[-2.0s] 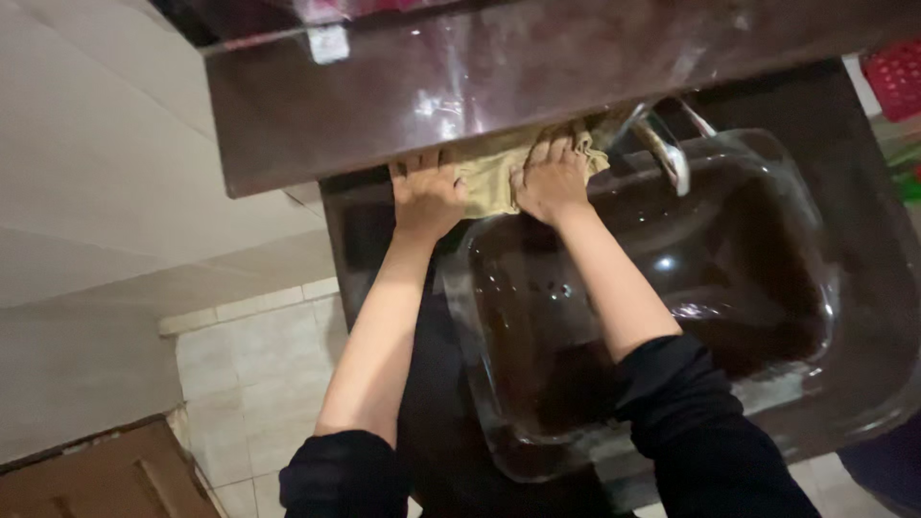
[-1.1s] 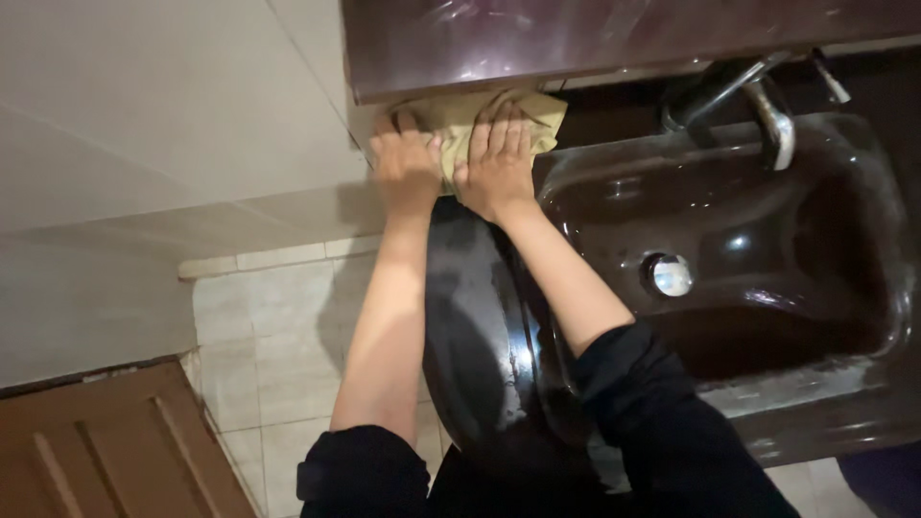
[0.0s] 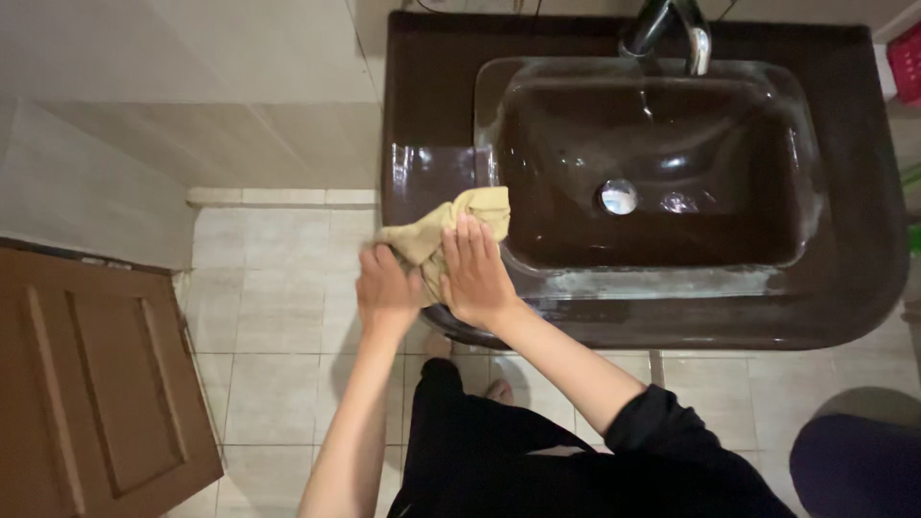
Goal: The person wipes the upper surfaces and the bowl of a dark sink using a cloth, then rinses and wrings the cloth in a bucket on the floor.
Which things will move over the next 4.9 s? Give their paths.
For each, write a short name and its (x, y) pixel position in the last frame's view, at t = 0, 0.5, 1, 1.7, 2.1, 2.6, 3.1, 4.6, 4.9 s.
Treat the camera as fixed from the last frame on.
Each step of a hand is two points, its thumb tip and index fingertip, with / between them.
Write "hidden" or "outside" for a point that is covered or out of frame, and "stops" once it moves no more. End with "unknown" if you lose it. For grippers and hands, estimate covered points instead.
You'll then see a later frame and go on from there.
yellow cloth: (440, 237) (467, 183) (498, 56) (501, 49) (481, 86) (467, 200) (467, 273) (508, 49) (504, 44)
left hand: (417, 273)/(386, 250) (456, 202)/(408, 181) (478, 61)/(447, 58) (475, 41)/(464, 47) (464, 106)/(433, 111) (457, 232)/(424, 230) (467, 302)/(430, 287) (478, 52)/(460, 53) (478, 25)/(455, 29)
right hand: (442, 274)/(453, 225) (458, 217)/(471, 171) (487, 82)/(511, 42) (490, 56)/(513, 18) (478, 111)/(495, 70) (469, 234)/(482, 191) (468, 310)/(479, 263) (496, 58)/(520, 21) (497, 39)/(519, 10)

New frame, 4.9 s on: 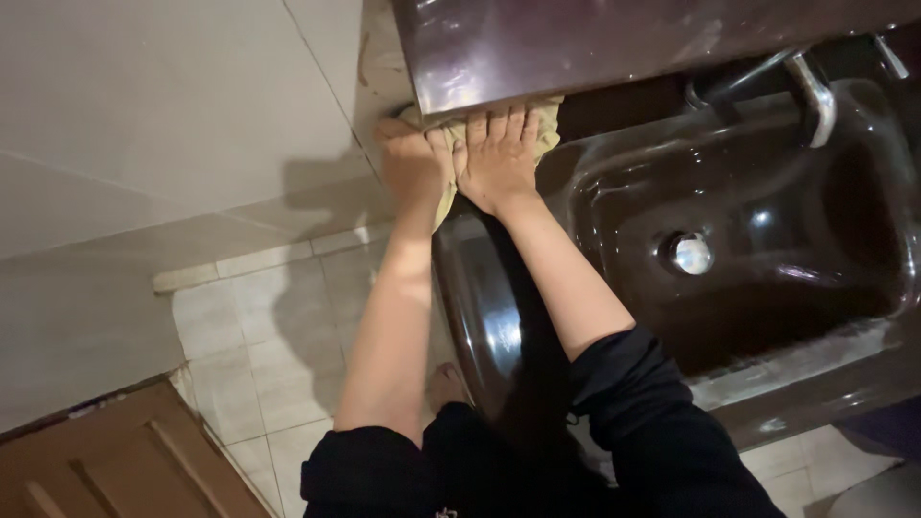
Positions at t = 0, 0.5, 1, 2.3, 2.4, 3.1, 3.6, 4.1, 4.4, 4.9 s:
yellow cloth: (468, 144) (470, 138) (455, 109) (472, 401) (472, 405) (455, 454) (482, 362) (490, 202) (506, 162) (498, 147)
left hand: (431, 124)/(403, 128) (436, 117)/(392, 118) (431, 120)/(394, 95) (452, 423)/(418, 391) (444, 425)/(415, 396) (376, 418)/(373, 414) (455, 347)/(411, 309) (456, 163)/(415, 137) (457, 105)/(430, 95) (443, 104)/(413, 84)
right hand: (458, 146)/(481, 101) (457, 138)/(482, 101) (451, 135)/(472, 79) (475, 447)/(484, 391) (488, 448)/(490, 394) (499, 425)/(499, 394) (462, 384)/(485, 332) (476, 212)/(504, 160) (479, 154)/(503, 99) (469, 134)/(489, 83)

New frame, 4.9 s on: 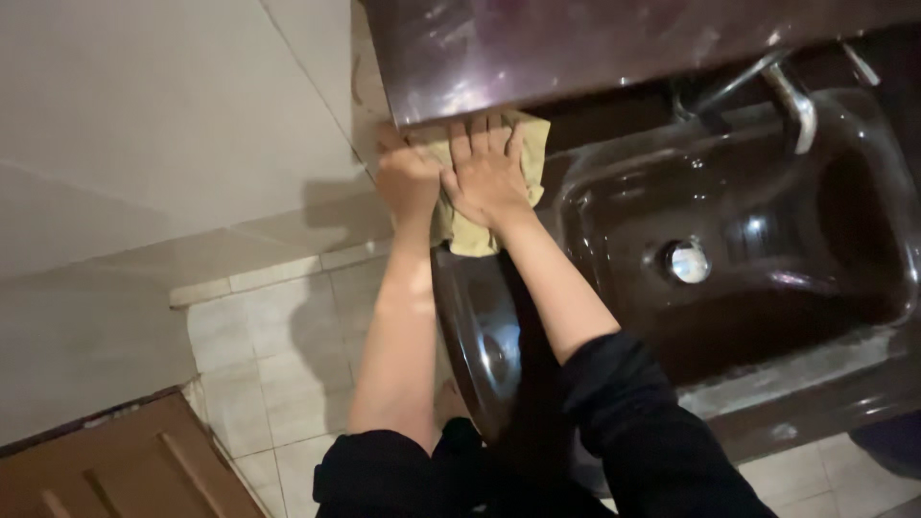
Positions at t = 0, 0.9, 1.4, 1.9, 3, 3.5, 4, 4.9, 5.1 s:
yellow cloth: (472, 180) (438, 290) (462, 414) (458, 406) (473, 187) (476, 182) (475, 182) (422, 226) (421, 279)
left hand: (418, 142)/(388, 124) (403, 300)/(383, 281) (435, 428)/(409, 396) (441, 415)/(391, 386) (461, 160)/(413, 124) (453, 145)/(409, 127) (446, 136)/(424, 141) (404, 252)/(346, 227) (410, 308)/(349, 286)
right hand: (443, 170)/(460, 121) (423, 320)/(426, 264) (453, 455)/(449, 395) (455, 439)/(452, 383) (475, 191)/(494, 141) (469, 170)/(490, 118) (465, 165)/(478, 110) (415, 265)/(418, 209) (418, 319)/(414, 266)

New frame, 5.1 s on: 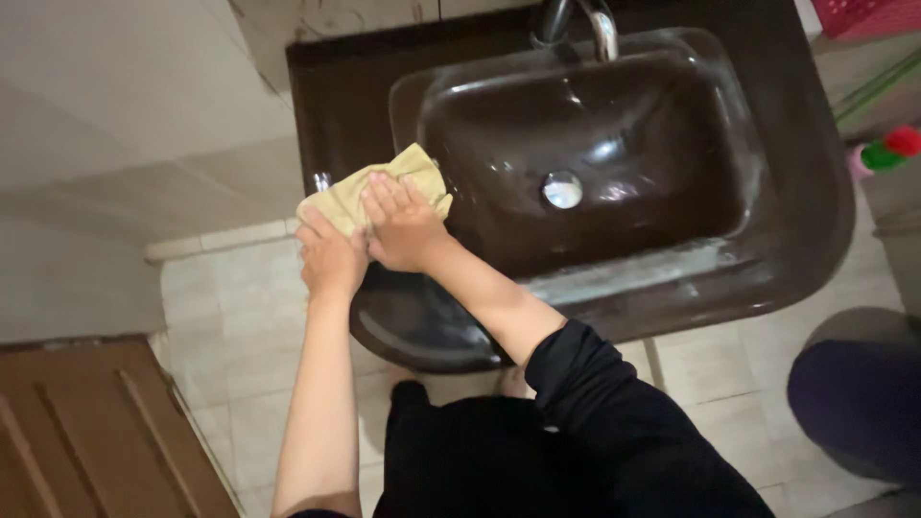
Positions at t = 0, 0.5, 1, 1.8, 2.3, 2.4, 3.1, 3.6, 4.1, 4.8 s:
yellow cloth: (374, 201) (378, 322) (378, 371) (424, 411) (532, 446) (556, 447) (683, 442) (723, 433) (732, 431) (903, 384)
left hand: (363, 229)/(304, 206) (380, 357)/(329, 335) (342, 425)/(336, 379) (417, 500)/(416, 466) (546, 505)/(537, 490) (565, 508)/(557, 491) (693, 506)/(695, 489) (728, 496)/(733, 476) (739, 493)/(744, 472) (915, 449)/outside
right hand: (371, 240)/(367, 189) (387, 367)/(380, 329) (374, 386)/(368, 347) (412, 468)/(397, 424) (546, 497)/(518, 468) (570, 497)/(540, 470) (696, 498)/(670, 458) (737, 481)/(714, 445) (741, 485)/(727, 441) outside/(911, 396)

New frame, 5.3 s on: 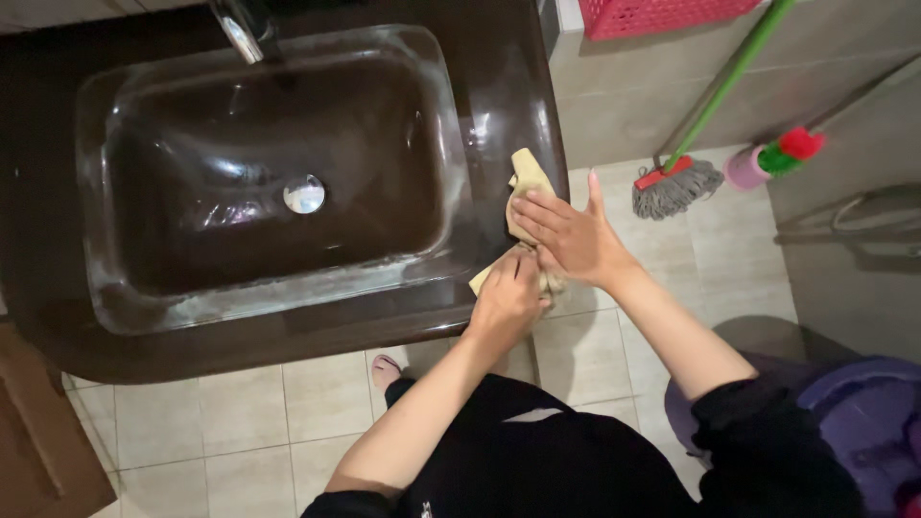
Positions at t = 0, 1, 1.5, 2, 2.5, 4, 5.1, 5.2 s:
yellow cloth: (524, 219) (517, 161) (554, 117) outside outside (565, 94) outside outside
left hand: (548, 300)/(537, 258) (460, 226)/(455, 194) (502, 239)/(498, 166) (541, 138)/(522, 64) (532, 136)/(511, 58) (556, 118)/(525, 49) (548, 29)/outside (543, 31)/outside
right hand: (539, 247)/(519, 211) (513, 208)/(528, 158) (528, 153)/(530, 112) outside outside (544, 134)/(539, 89) outside outside

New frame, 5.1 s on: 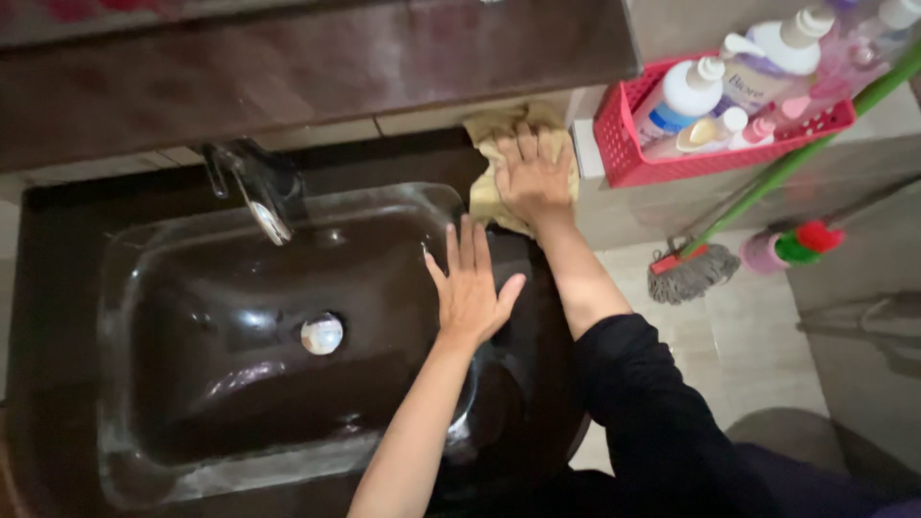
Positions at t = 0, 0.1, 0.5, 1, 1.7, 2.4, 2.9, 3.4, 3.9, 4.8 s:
yellow cloth: (521, 165) (517, 167) (524, 216) (537, 323) (520, 345) (487, 383) (493, 451) (420, 491) (419, 464) (248, 501)
left hand: (524, 277)/(475, 225) (519, 277)/(471, 226) (504, 282)/(461, 230) (480, 286)/(448, 234) (482, 309)/(459, 253) (462, 336)/(446, 280) (474, 453)/(480, 386) (368, 500)/(385, 434) (344, 510)/(356, 431) outside/(216, 469)
right hand: (501, 167)/(504, 135) (503, 160)/(510, 127) (529, 201)/(553, 165) (538, 318)/(561, 280) (509, 314)/(546, 275) (493, 370)/(528, 334) (494, 442)/(543, 425) (406, 476)/(471, 479) (421, 450)/(481, 446) (228, 492)/(291, 501)

